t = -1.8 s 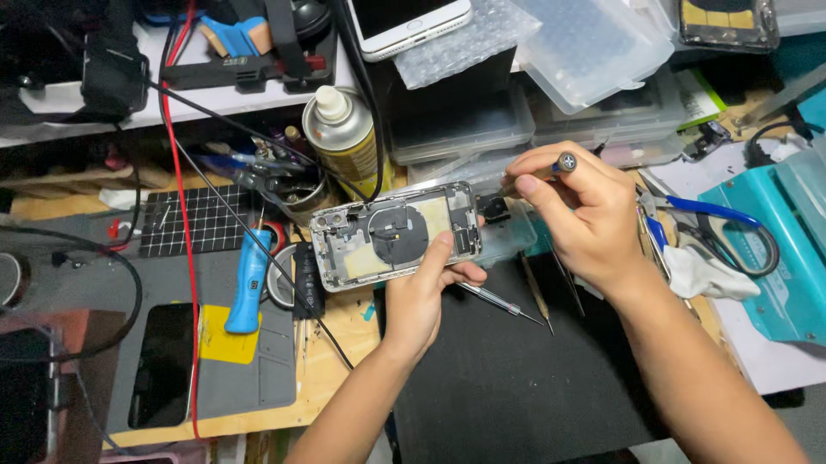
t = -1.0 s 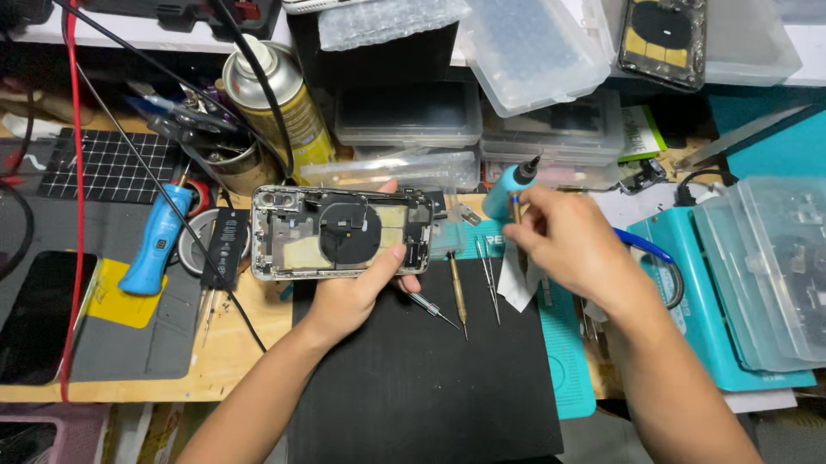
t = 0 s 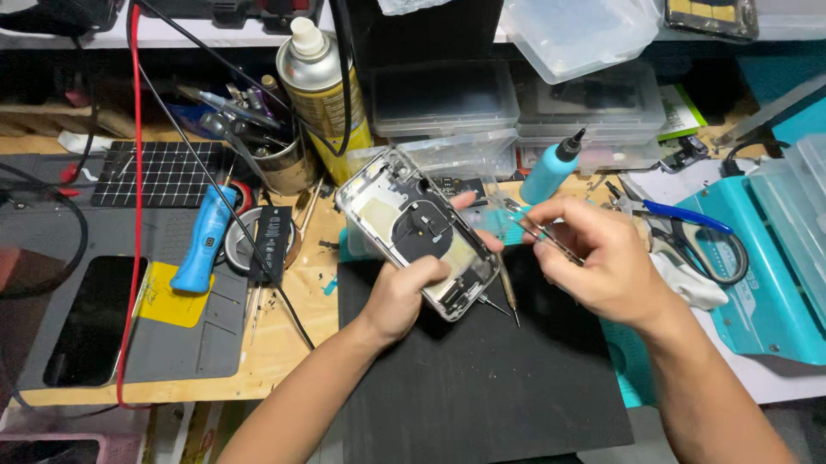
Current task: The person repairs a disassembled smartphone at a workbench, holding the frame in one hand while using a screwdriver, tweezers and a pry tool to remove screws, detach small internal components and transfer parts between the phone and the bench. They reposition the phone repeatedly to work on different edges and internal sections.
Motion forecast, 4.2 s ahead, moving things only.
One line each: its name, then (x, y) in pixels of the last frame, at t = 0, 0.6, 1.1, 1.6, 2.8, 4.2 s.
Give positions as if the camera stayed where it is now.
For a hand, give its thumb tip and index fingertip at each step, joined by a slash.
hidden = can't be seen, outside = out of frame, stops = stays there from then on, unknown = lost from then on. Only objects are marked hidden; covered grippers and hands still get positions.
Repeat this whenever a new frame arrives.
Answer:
disassembled phone frame: (417, 232) (417, 234) (414, 234) (414, 232) (373, 220) (374, 225)
brass screwdriver: (508, 289) (508, 289) (508, 289) (508, 289) (508, 289) (496, 236)
curved metal tweezers: (545, 238) (476, 293) (473, 287) (473, 282) (527, 253) (528, 263)
left hand: (441, 268)/(469, 196) (420, 219)/(472, 224) (415, 219)/(464, 221) (420, 220)/(470, 221) (444, 238)/(386, 162) (424, 227)/(452, 215)
right hand: (538, 247)/(528, 228) (488, 308)/(480, 289) (482, 302)/(478, 282) (479, 297)/(474, 275) (519, 256)/(540, 246) (503, 250)/(532, 209)

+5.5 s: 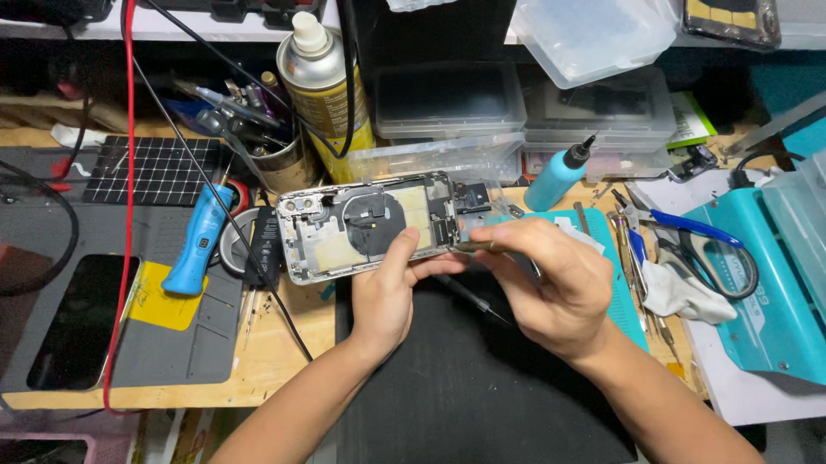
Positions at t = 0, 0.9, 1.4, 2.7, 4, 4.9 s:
disassembled phone frame: (368, 227) (373, 225) (371, 226) (347, 221) (374, 228) (362, 223)
brass screwdriver: (478, 246) (483, 231) (487, 227) (518, 162) (479, 242) (470, 219)
left hand: (409, 230)/(437, 223) (413, 230)/(434, 210) (413, 230)/(436, 213) (394, 215)/(424, 208) (420, 232)/(426, 222) (407, 227)/(419, 211)
right hand: (482, 252)/(492, 225) (468, 258)/(485, 191) (468, 246)/(502, 175) (505, 177)/(512, 171) (460, 255)/(493, 214) (460, 225)/(476, 160)

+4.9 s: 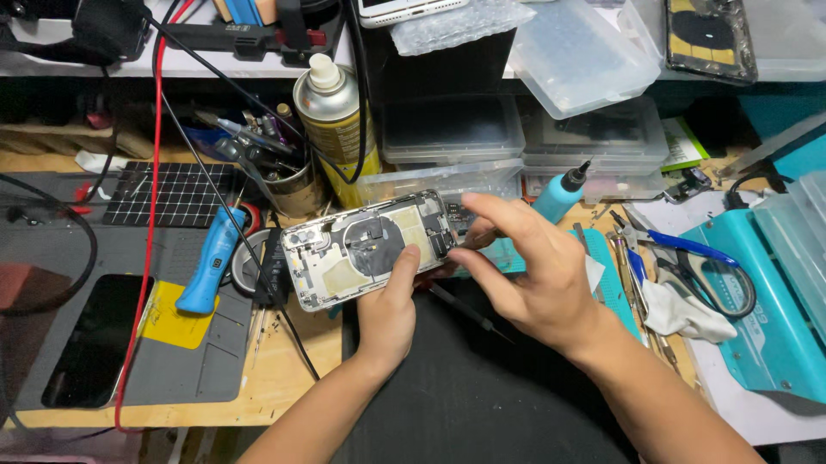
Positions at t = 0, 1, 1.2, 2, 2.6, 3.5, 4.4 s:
brass screwdriver: (470, 245) (471, 247) (475, 242) (477, 244) (470, 247) (508, 196) (506, 252)
left hand: (411, 252)/(421, 238) (415, 251)/(424, 230) (416, 250)/(434, 234) (418, 246)/(432, 229) (417, 243)/(429, 229) (420, 253)/(438, 220) (422, 251)/(441, 231)
right hand: (461, 251)/(474, 191) (469, 264)/(463, 201) (469, 253)/(473, 187) (459, 265)/(483, 195) (469, 264)/(471, 207) (499, 206)/(503, 198) (497, 256)/(503, 240)

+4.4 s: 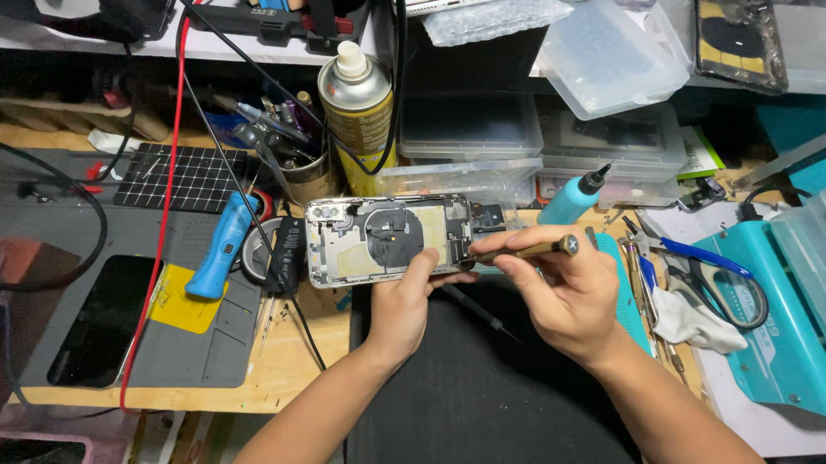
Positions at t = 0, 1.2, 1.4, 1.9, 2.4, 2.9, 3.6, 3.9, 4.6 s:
disassembled phone frame: (388, 240) (389, 235) (390, 240) (392, 245) (377, 242) (411, 249) (407, 248) (387, 270) (388, 271)
brass screwdriver with blue cap: hidden (570, 264) (570, 264) (570, 264) (570, 264) (574, 264) (603, 247) (585, 238) (525, 253)
brass screwdriver: (519, 253) (492, 303) (521, 320) stops
left hand: (431, 248)/(451, 229) (436, 241)/(452, 233) (439, 246)/(458, 241) (443, 249)/(461, 241) (430, 243)/(441, 232) (462, 268)/(480, 260) (456, 270)/(472, 257) (439, 281)/(442, 241) (440, 283)/(459, 275)
right hand: (508, 256)/(515, 240) (509, 319)/(505, 300) (518, 302)/(527, 292) (533, 283)/(559, 281) (487, 303)/(498, 294) (568, 266)/(581, 264) (595, 256)/(605, 255) (578, 247)/(597, 213) (519, 261)/(542, 218)

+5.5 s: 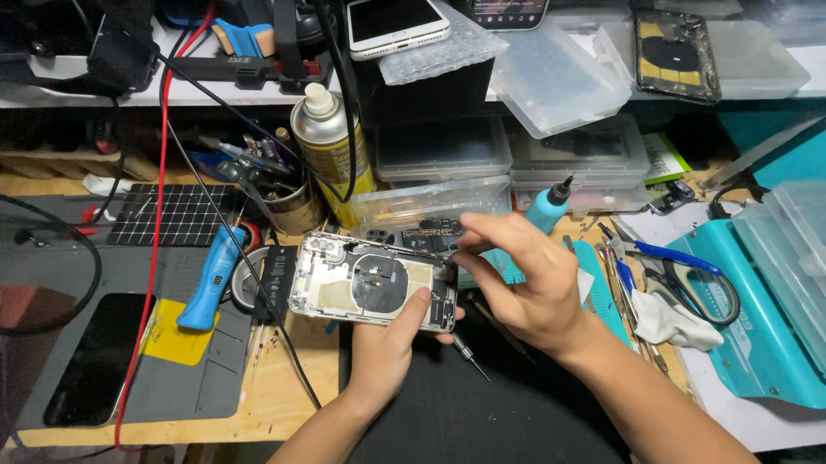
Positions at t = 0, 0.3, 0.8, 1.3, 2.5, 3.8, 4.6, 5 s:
disassembled phone frame: (373, 282) (373, 282) (370, 282) (371, 282) (331, 285) (422, 237) (430, 238) (433, 238)
brass screwdriver with blue cap: (470, 251) (469, 249) (465, 247) (469, 246) (491, 206) hidden hidden hidden
curved metal tweezers: (547, 328) (547, 328) (547, 328) (547, 328) (547, 328) (536, 261) (472, 282) (479, 285)
left hand: (422, 289)/(440, 281) (421, 289)/(433, 275) (422, 288)/(439, 273) (424, 285)/(442, 274) (383, 287)/(399, 276) (446, 273)/(441, 250) (430, 257)/(436, 232) (444, 279)/(442, 231)
right hand: (462, 263)/(465, 217) (468, 261)/(468, 211) (460, 263)/(474, 199) (459, 259)/(473, 197) (483, 213)/(486, 211) (537, 268)/(525, 256) (495, 291)/(490, 276) (503, 290)/(497, 276)

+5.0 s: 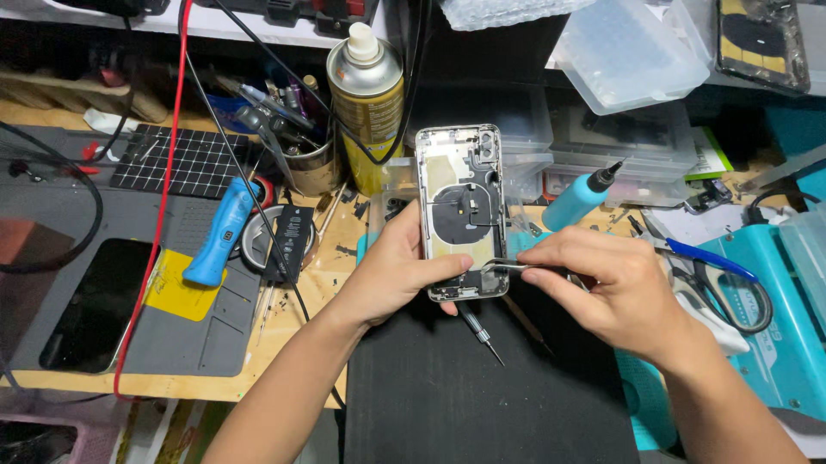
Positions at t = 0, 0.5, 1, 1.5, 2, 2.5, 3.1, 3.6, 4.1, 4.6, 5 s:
disassembled phone frame: (462, 213) (463, 213) (466, 216) (466, 215) (467, 215) (459, 207) (446, 192) (443, 189) (447, 193) (447, 193) (410, 207)
curved metal tweezers: (527, 268) (527, 268) (532, 266) (534, 266) (535, 270) (529, 288) (538, 295) (539, 298) (542, 295) (563, 275) (591, 225)
small black phone speaker module: (488, 280) (489, 280) (493, 283) (493, 283) (492, 283) (486, 296) (479, 287) (482, 284) (485, 283) (513, 252) (538, 200)
left hand: (471, 258)/(472, 206) (471, 254)/(473, 208) (471, 256)/(476, 209) (472, 256)/(474, 206) (471, 255)/(477, 207) (466, 249)/(467, 198) (458, 236)/(454, 193) (457, 231)/(456, 195) (459, 232)/(460, 202) (460, 235)/(459, 204) (417, 250)/(416, 221)
right hand: (532, 275)/(527, 260) (530, 276)/(524, 264) (533, 275)/(529, 262) (536, 275)/(532, 262) (542, 278)/(539, 266) (541, 294)/(537, 282) (538, 299)/(536, 295) (547, 306)/(537, 294) (551, 298)/(540, 290) (558, 274)/(564, 266) (579, 222)/(584, 216)

